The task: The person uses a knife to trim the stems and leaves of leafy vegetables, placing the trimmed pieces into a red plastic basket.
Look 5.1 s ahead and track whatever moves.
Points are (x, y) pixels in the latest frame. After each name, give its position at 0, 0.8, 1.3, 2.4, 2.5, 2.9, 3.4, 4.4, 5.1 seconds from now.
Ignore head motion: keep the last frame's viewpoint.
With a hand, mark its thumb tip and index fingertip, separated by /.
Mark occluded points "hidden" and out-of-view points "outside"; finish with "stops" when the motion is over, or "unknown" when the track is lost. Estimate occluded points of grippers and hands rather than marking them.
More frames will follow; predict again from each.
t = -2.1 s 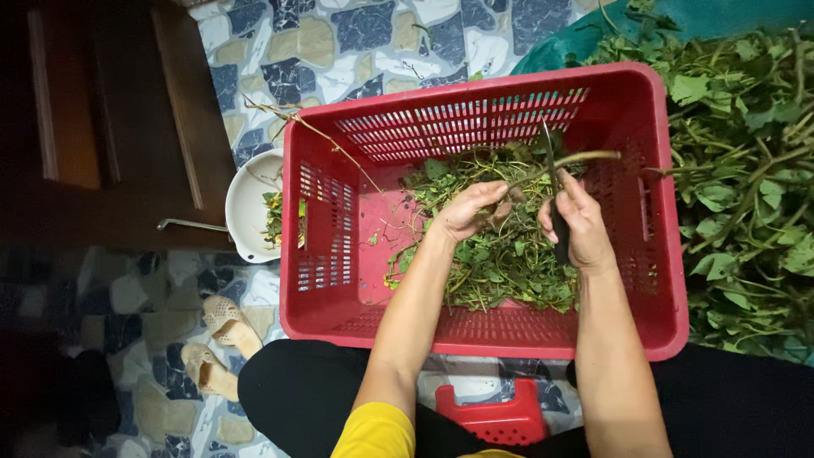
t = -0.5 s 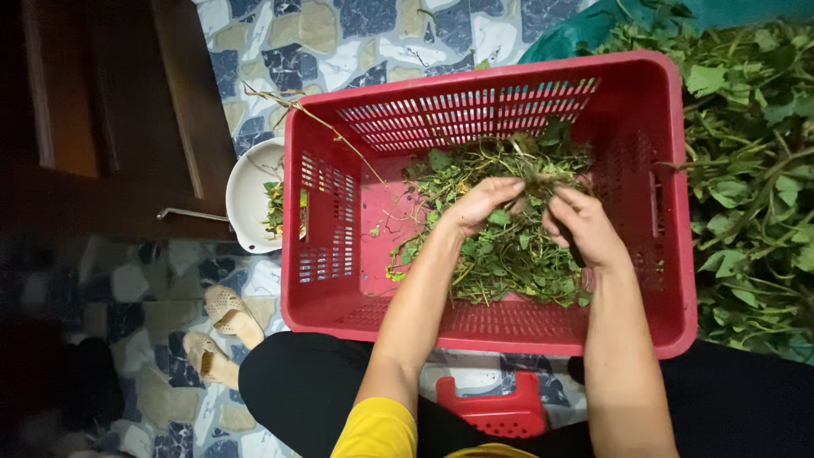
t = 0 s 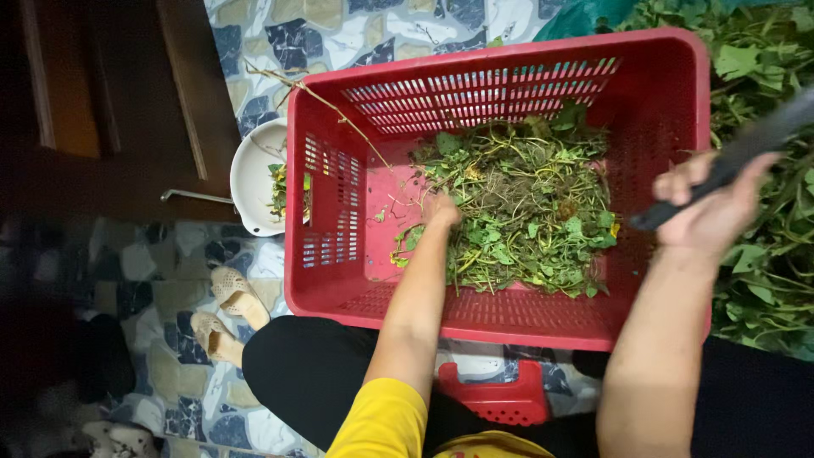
black-handled knife: (735, 158) (617, 152) (598, 173) (709, 164) (706, 165) (721, 167) (619, 174) (680, 147) (622, 159)
long thin dry vine: (333, 111) (368, 114) (390, 99) (353, 108) stops
bunch of green stems: hidden (519, 136) (507, 144) (537, 160) (531, 154) (543, 137) (563, 125) (634, 139) (607, 148)
thin wavy green stem: hidden hidden hidden (649, 157) (649, 157) (660, 166) (587, 166) (634, 161) (643, 123)
left hand: (463, 216)/(439, 186) (505, 172)/(511, 154) (491, 170)/(501, 156) (492, 177)/(493, 157) (498, 171)/(494, 151) (538, 175)/(520, 131) (541, 160)/(550, 138) (539, 198)/(541, 203) (545, 163)/(546, 142)
right hand: (775, 165)/(707, 176) (621, 157)/(604, 144) (614, 175)/(587, 146) (727, 173)/(677, 186) (732, 176)/(680, 191) (742, 179)/(703, 174) (646, 174)/(607, 158) (711, 145)/(658, 131) (654, 152)/(609, 158)

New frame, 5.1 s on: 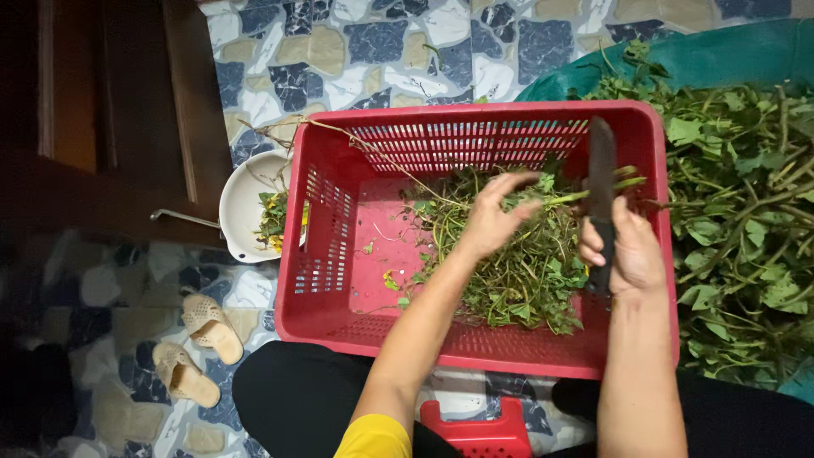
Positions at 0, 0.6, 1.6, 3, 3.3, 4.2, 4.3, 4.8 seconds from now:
black-handled knife: (600, 204) (740, 229) (549, 223) (609, 215) (624, 211) (636, 173) (666, 169) (601, 195)
long thin dry vine: (359, 140) (359, 140) (359, 140) (397, 123) (443, 119) (493, 137) (509, 133) (489, 107)
long curved green stem: hidden hidden hidden (496, 159) (522, 119) (502, 171) (487, 155) (492, 155)
left hand: (532, 204)/(532, 186) (477, 238)/(461, 229) (500, 191)/(510, 183) (481, 198)/(488, 185) (492, 163)/(507, 148) (461, 184)/(481, 192) (434, 175)/(454, 179) (433, 177)/(453, 180)
right hand: (627, 199)/(589, 202) outside/(779, 176) (540, 238)/(536, 230) (628, 211)/(595, 193) (646, 211)/(609, 190) (598, 195)/(600, 192) (622, 184)/(626, 183) (621, 190)/(586, 177)

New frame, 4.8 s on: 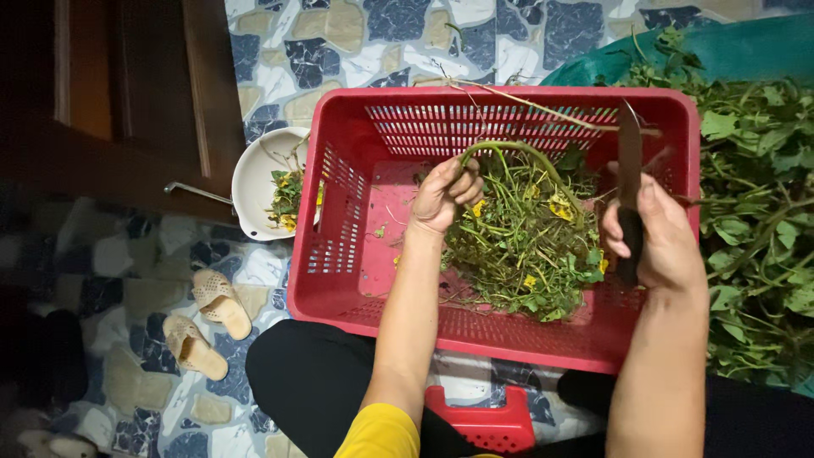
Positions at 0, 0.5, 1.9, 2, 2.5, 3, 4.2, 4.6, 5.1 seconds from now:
black-handled knife: (628, 191) (612, 216) (645, 231) (593, 188) (622, 179) hidden (653, 187) (693, 152) (661, 160)
long curved green stem: (515, 145) (528, 129) (517, 157) (554, 169) (564, 165) (582, 152) (622, 161) (640, 168) (652, 178)
left hand: (453, 165)/(473, 169) (452, 158)/(471, 158) (487, 179)/(500, 169) (501, 193)/(515, 180) (512, 196)/(527, 195) (527, 194)/(539, 192) (566, 166)/(577, 169) (550, 162)/(531, 137) (572, 204)/(576, 213)
right hand: (652, 186)/(613, 171) (637, 214)/(586, 201) (652, 209)/(666, 177) (600, 209)/(605, 173) (633, 174)/(612, 171) outside (680, 195)/(716, 142) (699, 171)/(684, 162) (798, 116)/(797, 112)

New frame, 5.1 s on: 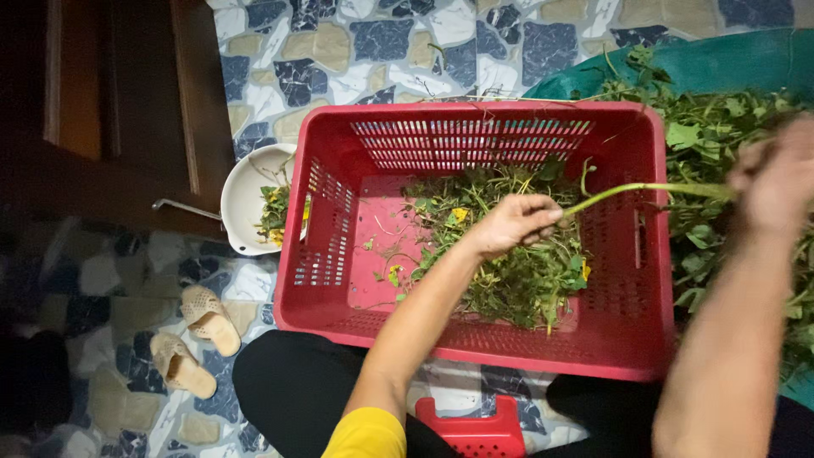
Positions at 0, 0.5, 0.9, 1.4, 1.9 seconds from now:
black-handled knife: (636, 169) (608, 176) (584, 188) (559, 201) (558, 204)
long curved green stem: (630, 187) (608, 163) (581, 185) (565, 190) (570, 198)
left hand: (557, 212)/(562, 221) (568, 159)/(585, 164) (532, 195)/(543, 198) (536, 201)/(553, 196) (524, 209)/(525, 212)
right hand: (756, 127)/(756, 123) (624, 188)/(634, 151) (687, 152)/(701, 142) (571, 215)/(583, 179) (571, 216)/(578, 196)

